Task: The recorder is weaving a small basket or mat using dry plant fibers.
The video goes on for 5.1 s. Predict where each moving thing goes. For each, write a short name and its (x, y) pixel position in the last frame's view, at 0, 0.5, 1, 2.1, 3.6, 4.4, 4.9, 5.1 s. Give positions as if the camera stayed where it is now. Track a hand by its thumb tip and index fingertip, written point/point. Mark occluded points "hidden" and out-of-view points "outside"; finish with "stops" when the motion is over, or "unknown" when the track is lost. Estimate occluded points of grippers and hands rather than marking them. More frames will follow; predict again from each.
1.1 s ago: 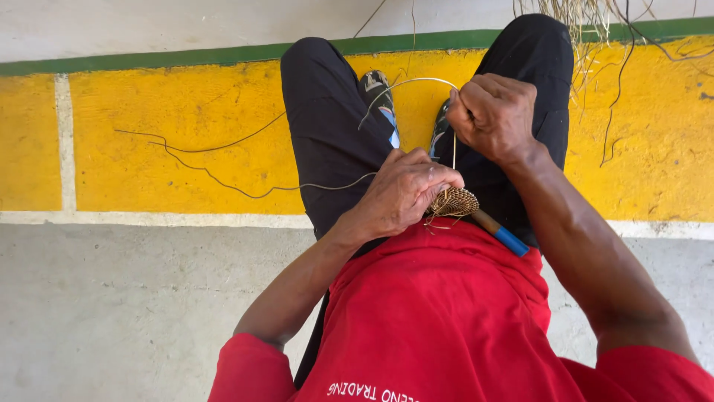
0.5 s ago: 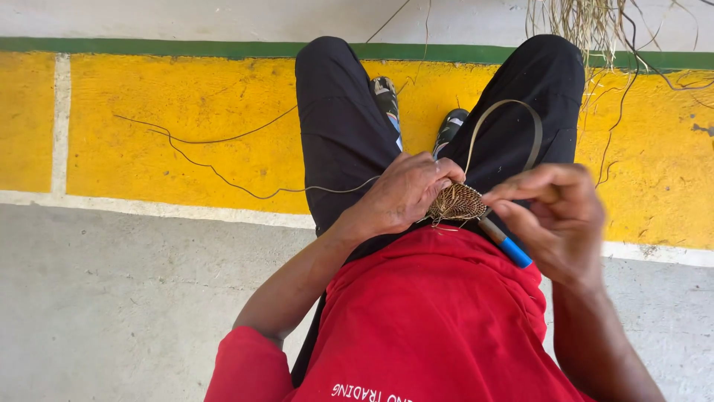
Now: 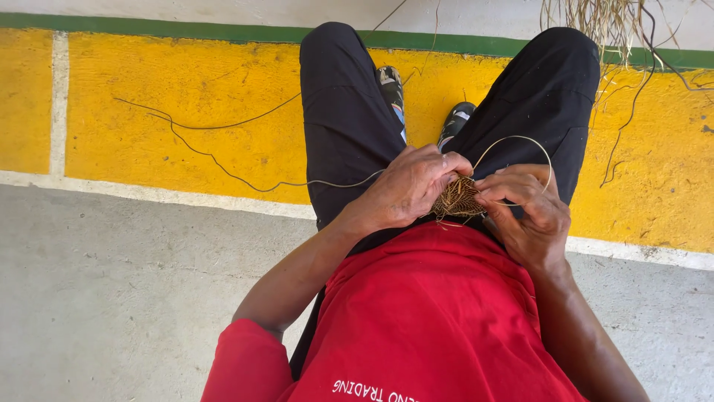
small woven basket: (457, 198) (454, 199) (452, 200) (458, 215) (462, 223) (467, 210) (475, 212) (473, 209)
pale plant fiber weaving strand: (521, 137) (517, 146) (526, 193) (503, 207) (497, 188) (521, 142) (497, 157) (535, 143)
left hand: (453, 178)/(467, 171) (452, 180)/(466, 173) (450, 186)/(469, 171) (452, 222)/(448, 204) (452, 221)/(455, 214) (466, 194)/(483, 177) (466, 196)/(490, 192) (465, 192)/(485, 189)
right hand: (476, 196)/(486, 194) (471, 197)/(475, 191) (461, 202)/(466, 187) (466, 241)/(476, 224) (470, 237)/(477, 227) (492, 198)/(492, 198) (513, 134)/(518, 153) (526, 123)/(519, 131)

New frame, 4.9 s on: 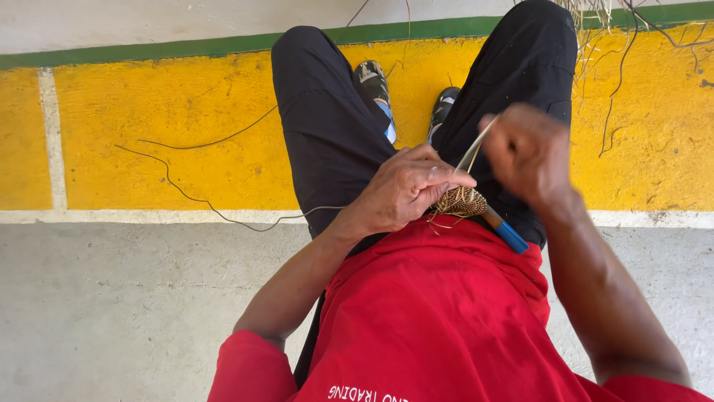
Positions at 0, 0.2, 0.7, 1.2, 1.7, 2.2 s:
small woven basket: (460, 201) (457, 199) (453, 198) (455, 196) (449, 195) (446, 197)
pale plant fiber weaving strand: (477, 143) (510, 125) (470, 142) (512, 100) (508, 125) (498, 193)
left hand: (449, 186)/(472, 180) (448, 182)/(467, 177) (444, 182)/(461, 176) (448, 176)/(461, 167) stops
right hand: (490, 118)/(499, 137) (498, 106)/(493, 115) (475, 121)/(489, 132) (493, 197)/(510, 181) (470, 187)/(475, 183) (470, 194)/(466, 175)

